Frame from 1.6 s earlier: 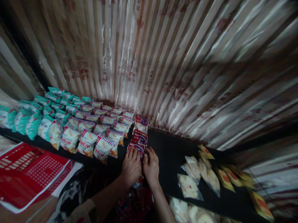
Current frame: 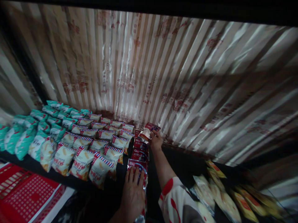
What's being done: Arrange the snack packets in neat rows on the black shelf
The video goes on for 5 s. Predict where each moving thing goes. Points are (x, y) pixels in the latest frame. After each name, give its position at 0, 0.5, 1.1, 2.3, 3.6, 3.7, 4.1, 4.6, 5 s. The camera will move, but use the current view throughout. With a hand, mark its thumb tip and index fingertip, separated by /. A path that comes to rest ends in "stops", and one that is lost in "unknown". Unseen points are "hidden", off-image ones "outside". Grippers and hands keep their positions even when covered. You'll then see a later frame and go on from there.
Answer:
red and silver snack packet: (138, 170) (138, 183) hidden hidden hidden hidden hidden hidden hidden
red and silver snack packet: (147, 145) (161, 163) (137, 192) (136, 182) (139, 187) (139, 186) (138, 184) (138, 189) (137, 186)
left hand: (141, 187)/(144, 172) (138, 183)/(140, 170) (122, 190)/(125, 180) (129, 194)/(129, 179) (130, 195)/(130, 180) (131, 195)/(130, 180) (131, 195)/(130, 180) (130, 195)/(127, 179) outside

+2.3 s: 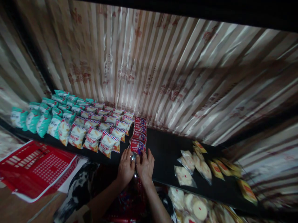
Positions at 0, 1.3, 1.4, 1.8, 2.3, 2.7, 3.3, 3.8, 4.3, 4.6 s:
left hand: (131, 160)/(131, 151) (132, 161)/(132, 152) (133, 161)/(132, 152) (133, 161)/(132, 152) (132, 160)/(130, 151) (122, 187)/(126, 178) (115, 196)/(118, 193) (123, 184)/(122, 186) (120, 189)/(121, 183) (121, 191)/(120, 183)
right hand: (139, 155)/(142, 150) (134, 130)/(136, 126) (134, 129)/(136, 125) (134, 130)/(136, 125) (144, 129)/(145, 125) (149, 181)/(147, 176) (122, 201)/(118, 195) (123, 195)/(119, 184) (124, 190)/(117, 181) (118, 188)/(113, 182)

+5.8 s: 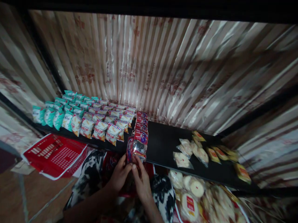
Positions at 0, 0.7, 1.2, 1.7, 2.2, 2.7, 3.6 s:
red and silver snack packet: (130, 152) (148, 140) (146, 128) (144, 118) (143, 116) stops
left hand: (133, 162)/(132, 154) (142, 149)/(143, 144) (141, 135)/(144, 130) (141, 123)/(143, 119) (142, 123)/(143, 119) (142, 121)/(141, 117) (145, 138)/(148, 133)
right hand: (134, 165)/(135, 155) (148, 144)/(147, 143) (150, 129)/(150, 128) (147, 120)/(149, 116) (146, 119)/(147, 117) (145, 118)/(145, 118) (147, 134)/(146, 132)

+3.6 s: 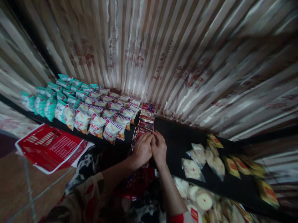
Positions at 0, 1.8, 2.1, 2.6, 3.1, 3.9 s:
red and silver snack packet: hidden (120, 164) (117, 167) (126, 175) (143, 154) (150, 118)
right hand: (154, 138)/(152, 133) (121, 168)/(118, 166) (123, 173)/(118, 174) (135, 184)/(131, 187) (152, 162)/(149, 155) (157, 120)/(156, 118)

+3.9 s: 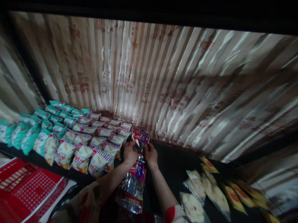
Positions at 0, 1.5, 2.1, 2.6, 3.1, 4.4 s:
red and silver snack packet: hidden hidden hidden hidden outside (142, 184)
left hand: (133, 148)/(135, 142) (136, 185)/(144, 175) outside outside outside/(99, 217) (129, 200)/(127, 198)
right hand: (147, 146)/(146, 143) (142, 174)/(139, 165) outside unknown

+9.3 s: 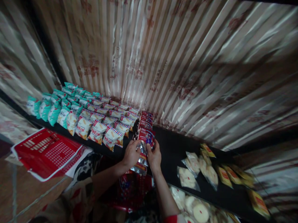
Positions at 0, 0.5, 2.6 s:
left hand: (138, 149)/(141, 141) (136, 148)/(138, 142) (118, 189)/(120, 184)
right hand: (149, 144)/(154, 140) (146, 144)/(148, 140) (121, 189)/(119, 187)

